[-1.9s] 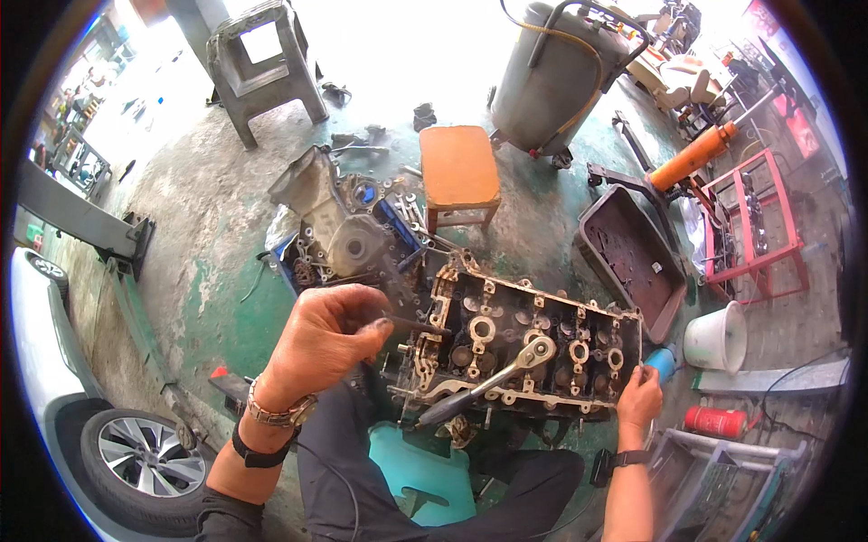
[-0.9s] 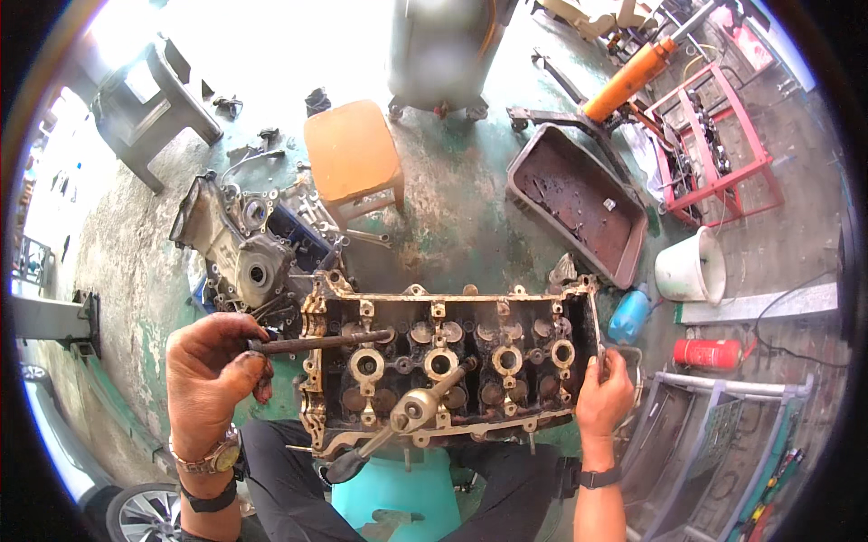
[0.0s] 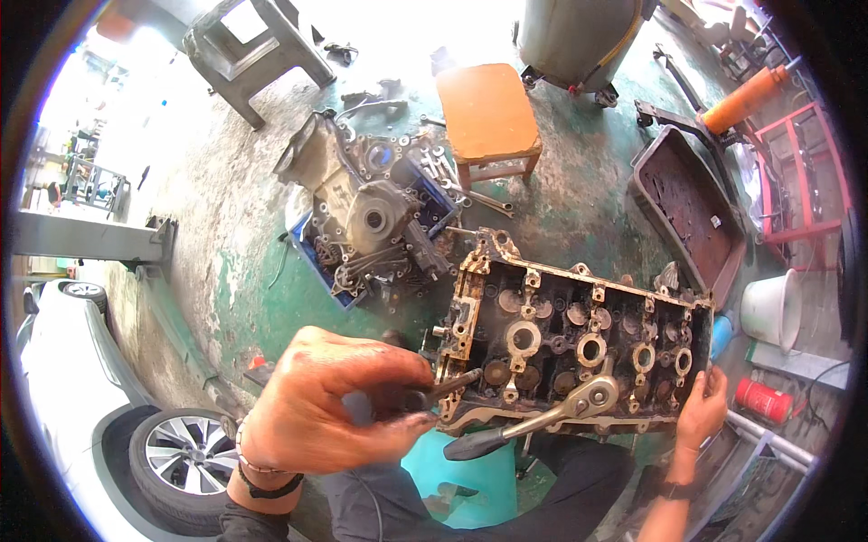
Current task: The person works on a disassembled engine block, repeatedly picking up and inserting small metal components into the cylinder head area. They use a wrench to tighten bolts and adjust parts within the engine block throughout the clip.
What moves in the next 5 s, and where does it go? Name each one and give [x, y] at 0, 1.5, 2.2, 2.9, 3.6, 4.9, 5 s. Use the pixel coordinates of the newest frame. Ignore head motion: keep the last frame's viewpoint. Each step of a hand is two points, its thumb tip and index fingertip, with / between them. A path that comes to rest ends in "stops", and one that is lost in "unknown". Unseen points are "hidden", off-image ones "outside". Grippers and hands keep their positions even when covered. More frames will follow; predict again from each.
left hand: [420, 414]/[422, 382] [496, 431]/[489, 410] [496, 415]/[499, 389] [495, 405]/[493, 384] [458, 400]/[496, 386] [472, 377]/[469, 361] [469, 376]/[470, 361]

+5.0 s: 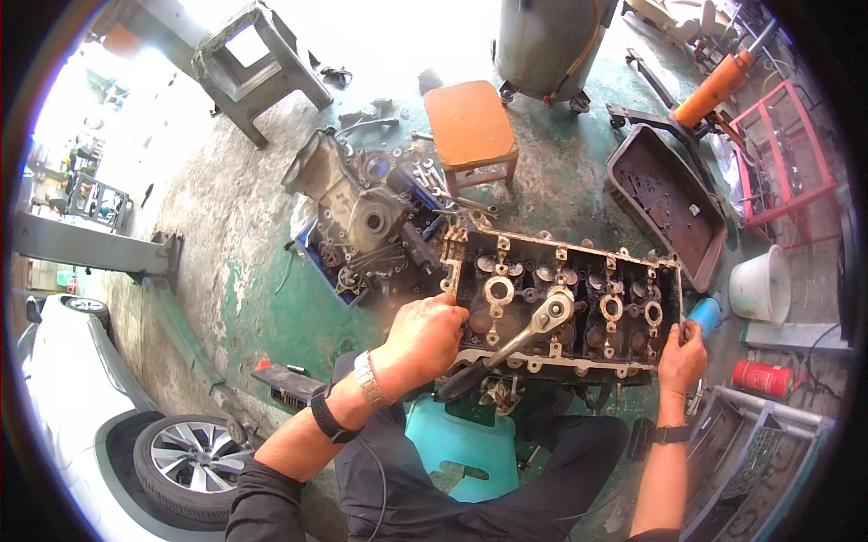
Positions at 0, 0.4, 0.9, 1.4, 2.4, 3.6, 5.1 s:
ratchet wrench with black grip: [511, 347] [511, 347] [511, 347] [511, 347] [502, 367] stops
left hand: [459, 334]/[459, 322] [455, 339]/[458, 327] [456, 343]/[454, 337] [426, 313]/[427, 299] [477, 363]/[460, 330] [353, 279]/[355, 286] [349, 252]/[348, 257]
right hand: [678, 325]/[687, 322] [678, 325]/[688, 321] [679, 325]/[688, 321] [678, 325]/[687, 321] [678, 325]/[687, 321] [698, 339]/[706, 334] [703, 339]/[713, 337]

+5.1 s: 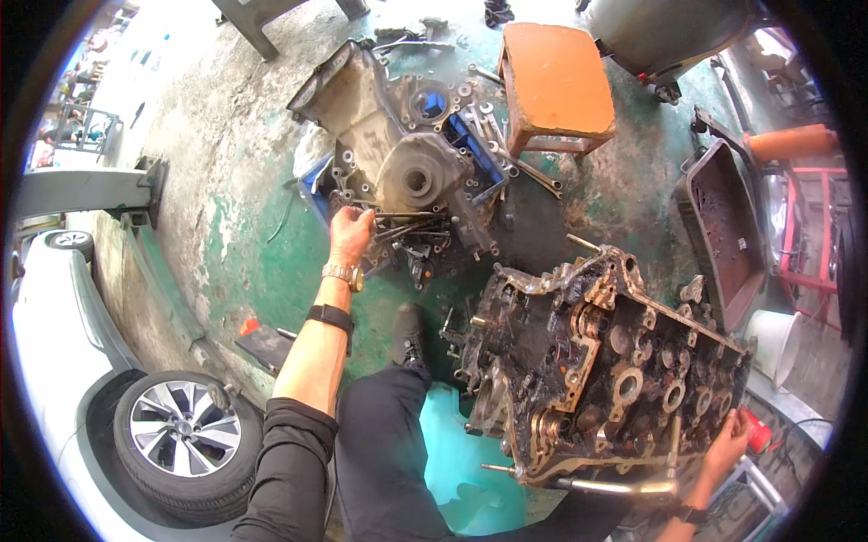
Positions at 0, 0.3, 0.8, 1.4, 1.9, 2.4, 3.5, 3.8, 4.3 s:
long dark cylinder head bolt: [400, 214] [382, 199] [365, 255] [663, 530] [652, 453] hidden hidden hidden hidden
left hand: [371, 210]/[368, 216] [350, 195]/[345, 197] [283, 257]/[274, 249] outside/[681, 537] [637, 456]/[658, 438] [628, 452]/[650, 432] [643, 445]/[656, 425] [635, 457]/[657, 436] [642, 461]/[657, 446]
right hand: [736, 413]/[741, 410] [733, 404]/[738, 403] [732, 394]/[735, 393] [726, 397]/[730, 394] [724, 404]/[730, 401] stops

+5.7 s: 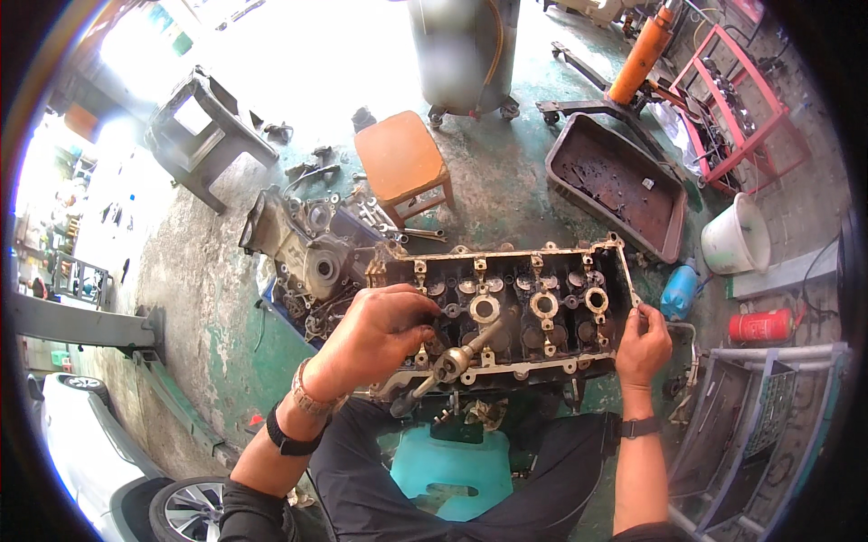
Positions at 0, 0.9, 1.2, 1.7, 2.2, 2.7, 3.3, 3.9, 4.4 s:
left hand: [429, 336]/[434, 315] [452, 330]/[472, 311] [436, 339]/[455, 320] [444, 330]/[455, 316] [440, 340]/[444, 326] [438, 323]/[441, 315] [399, 334]/[407, 326] [423, 358]/[437, 357] [423, 364]/[431, 360]

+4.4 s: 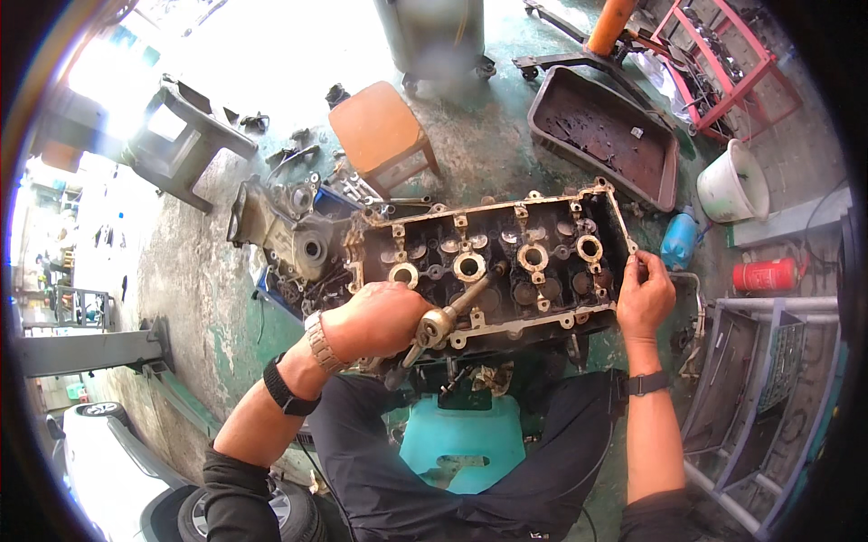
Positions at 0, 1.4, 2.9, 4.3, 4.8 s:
left hand: [412, 332]/[420, 328] [320, 326]/[323, 326] [270, 339]/[268, 336] [465, 318]/[465, 315] [481, 317]/[481, 313]
right hand: [635, 258]/[639, 256] [672, 263]/[676, 260] [639, 261]/[645, 259] [629, 263]/[634, 261] [630, 262]/[635, 260]

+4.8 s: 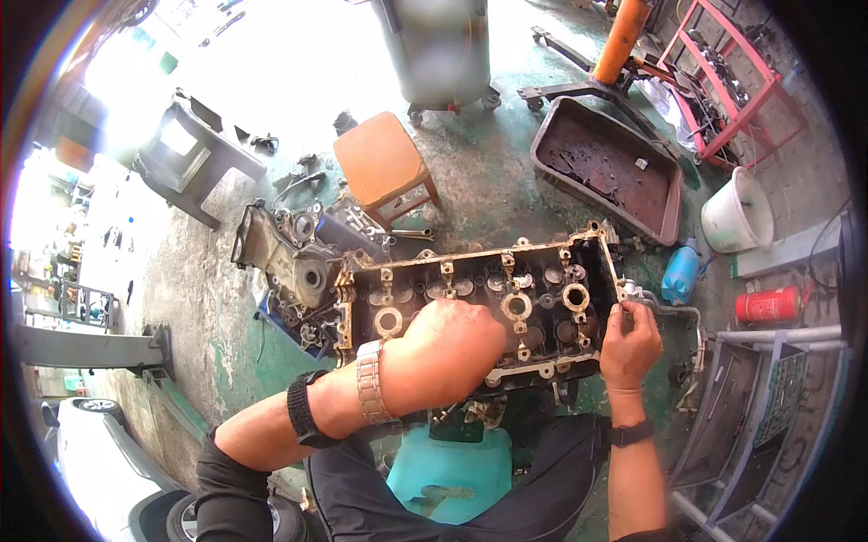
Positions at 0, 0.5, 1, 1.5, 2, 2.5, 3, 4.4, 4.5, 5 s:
left hand: [460, 364]/[461, 360] [460, 365]/[465, 361] [499, 348]/[494, 338] [506, 352]/[477, 345] [486, 357]/[471, 347] [484, 351]/[478, 339] [495, 327]/[510, 310] [450, 322]/[456, 300] [395, 303]/[405, 288] [285, 332]/[290, 333]
right hand: [620, 307]/[625, 305] [620, 306]/[624, 305] [621, 306]/[626, 305] [621, 307]/[626, 305] [621, 308]/[626, 306] [622, 308]/[627, 305] [621, 309]/[627, 306] [622, 307]/[628, 307] [623, 306]/[629, 306] [640, 303]/[645, 300]

